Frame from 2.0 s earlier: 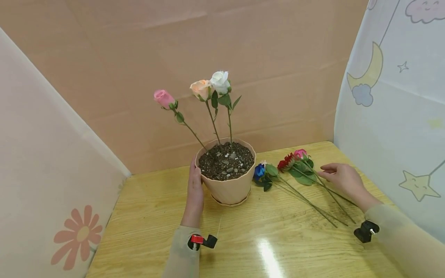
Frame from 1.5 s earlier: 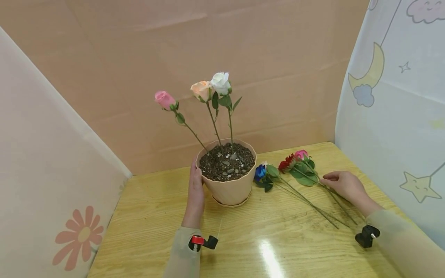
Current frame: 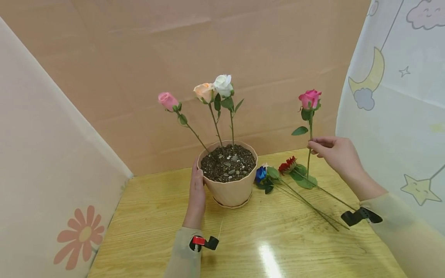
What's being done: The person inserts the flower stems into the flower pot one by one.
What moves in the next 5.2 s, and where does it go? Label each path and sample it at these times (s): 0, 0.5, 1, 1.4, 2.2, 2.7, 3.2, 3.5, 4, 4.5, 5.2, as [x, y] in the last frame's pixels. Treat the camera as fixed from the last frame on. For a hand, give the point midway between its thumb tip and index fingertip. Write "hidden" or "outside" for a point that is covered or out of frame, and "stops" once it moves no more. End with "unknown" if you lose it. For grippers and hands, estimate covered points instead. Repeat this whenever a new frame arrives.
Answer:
hot pink rose: [310, 100] [299, 58] [270, 59] [255, 77] [250, 90] [251, 91] [251, 91] [248, 91] [254, 87] stops
right hand: [313, 142] [288, 113] [261, 112] [252, 122] [249, 132] [248, 133] [249, 133] [249, 134] [260, 133] [278, 144] [313, 168]

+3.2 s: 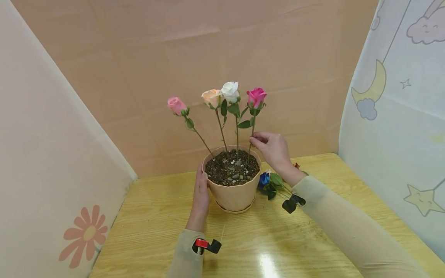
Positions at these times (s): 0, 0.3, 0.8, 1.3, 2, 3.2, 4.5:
red gerbera flower: [297, 166] [297, 166] [297, 166] [297, 166] [297, 166] [297, 166] [291, 155]
right hand: [253, 138] [254, 138] [264, 138] [282, 149] [315, 173] [336, 197] [326, 190]

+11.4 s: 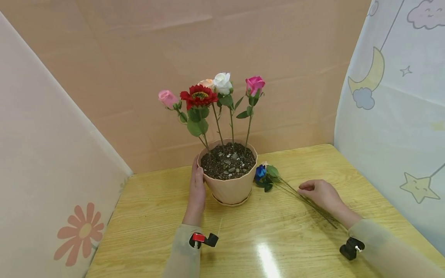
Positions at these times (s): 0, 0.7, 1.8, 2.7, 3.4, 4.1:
peach rose: [264, 164] [265, 165] [283, 123] [274, 62] [233, 70] [220, 89]
right hand: [304, 192] [303, 197] [305, 167] [270, 131] [235, 129] [227, 137]

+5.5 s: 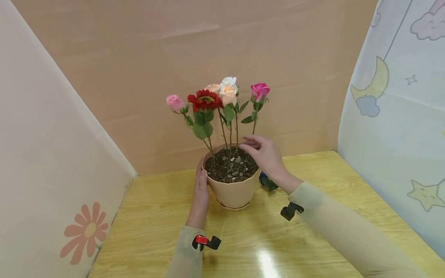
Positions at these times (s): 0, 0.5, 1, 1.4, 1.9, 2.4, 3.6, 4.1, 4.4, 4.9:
blue rose: [264, 178] [264, 178] [264, 178] [264, 178] [264, 178] [268, 174] [284, 130] [300, 79] [291, 57] [255, 73]
right hand: [245, 142] [277, 154] [297, 177] [306, 194] [309, 204] [308, 206] [307, 179] [294, 144] [273, 129] [250, 132]

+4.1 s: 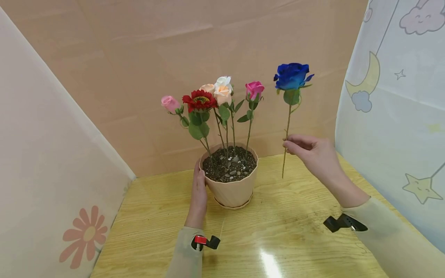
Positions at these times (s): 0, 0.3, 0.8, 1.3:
blue rose: [292, 76] [283, 55] [249, 72] [240, 91]
right hand: [290, 141] [269, 127] [246, 131] [241, 143]

